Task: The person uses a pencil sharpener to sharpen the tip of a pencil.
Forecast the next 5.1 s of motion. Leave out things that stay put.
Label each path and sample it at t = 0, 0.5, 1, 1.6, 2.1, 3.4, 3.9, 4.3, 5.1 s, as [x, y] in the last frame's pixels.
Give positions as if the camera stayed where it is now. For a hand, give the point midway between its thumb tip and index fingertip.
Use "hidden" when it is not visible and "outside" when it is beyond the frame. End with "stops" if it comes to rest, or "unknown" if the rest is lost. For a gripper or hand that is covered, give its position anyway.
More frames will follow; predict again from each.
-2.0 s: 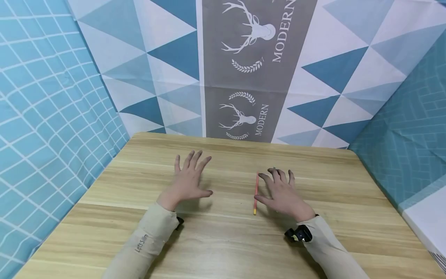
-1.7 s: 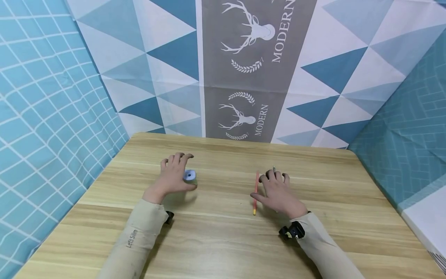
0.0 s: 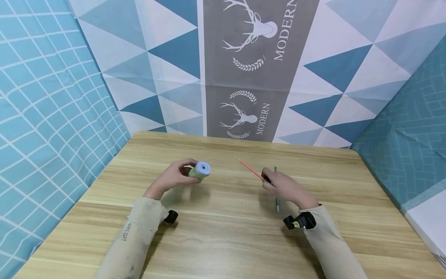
green and blue pencil sharpener: [200, 170] [216, 176] [221, 181] [223, 186] stops
orange-red pencil: [259, 176] [255, 176] [251, 180] [247, 186] [243, 184] [250, 188] [244, 186] [243, 186] [248, 188]
left hand: [196, 176] [212, 174] [218, 175] [223, 181] stops
right hand: [261, 184] [257, 181] [255, 184] [248, 189] [244, 186] [245, 187] [249, 186] [243, 188] [244, 189]

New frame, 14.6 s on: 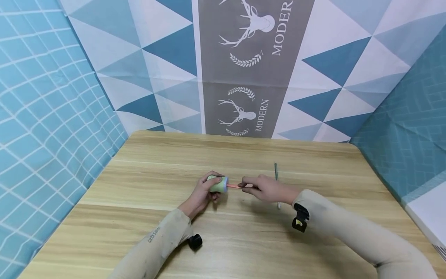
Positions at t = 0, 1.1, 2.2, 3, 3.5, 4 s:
right hand: [239, 192] [240, 183] [237, 187] [241, 175] [243, 184] [239, 187]

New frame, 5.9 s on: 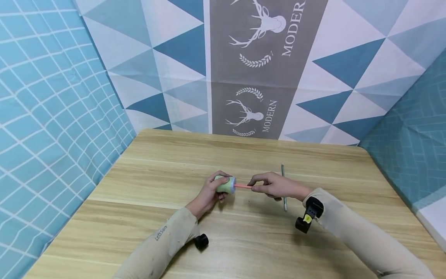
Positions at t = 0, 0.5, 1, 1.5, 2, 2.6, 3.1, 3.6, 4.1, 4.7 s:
orange-red pencil: [251, 187] [247, 193] [257, 198] [280, 190] [299, 173] [300, 178] [300, 179] [298, 173] stops
dark green pencil: [283, 174] [283, 174] [283, 174] [283, 174] [283, 174] [283, 174] [283, 174] [283, 174] [286, 188] [286, 178]
right hand: [247, 191] [249, 193] [262, 197] [274, 184] [296, 166] [297, 175] [296, 177] [291, 176] [282, 189] [282, 177]

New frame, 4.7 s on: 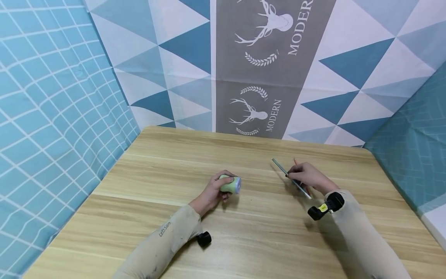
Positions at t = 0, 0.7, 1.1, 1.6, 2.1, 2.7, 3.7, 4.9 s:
dark green pencil: [291, 177] [277, 184] [267, 187] [273, 186] [272, 180] [268, 183] [262, 184] [269, 187]
right hand: [285, 177] [274, 183] [263, 189] [259, 191] [264, 186] [259, 191] stops

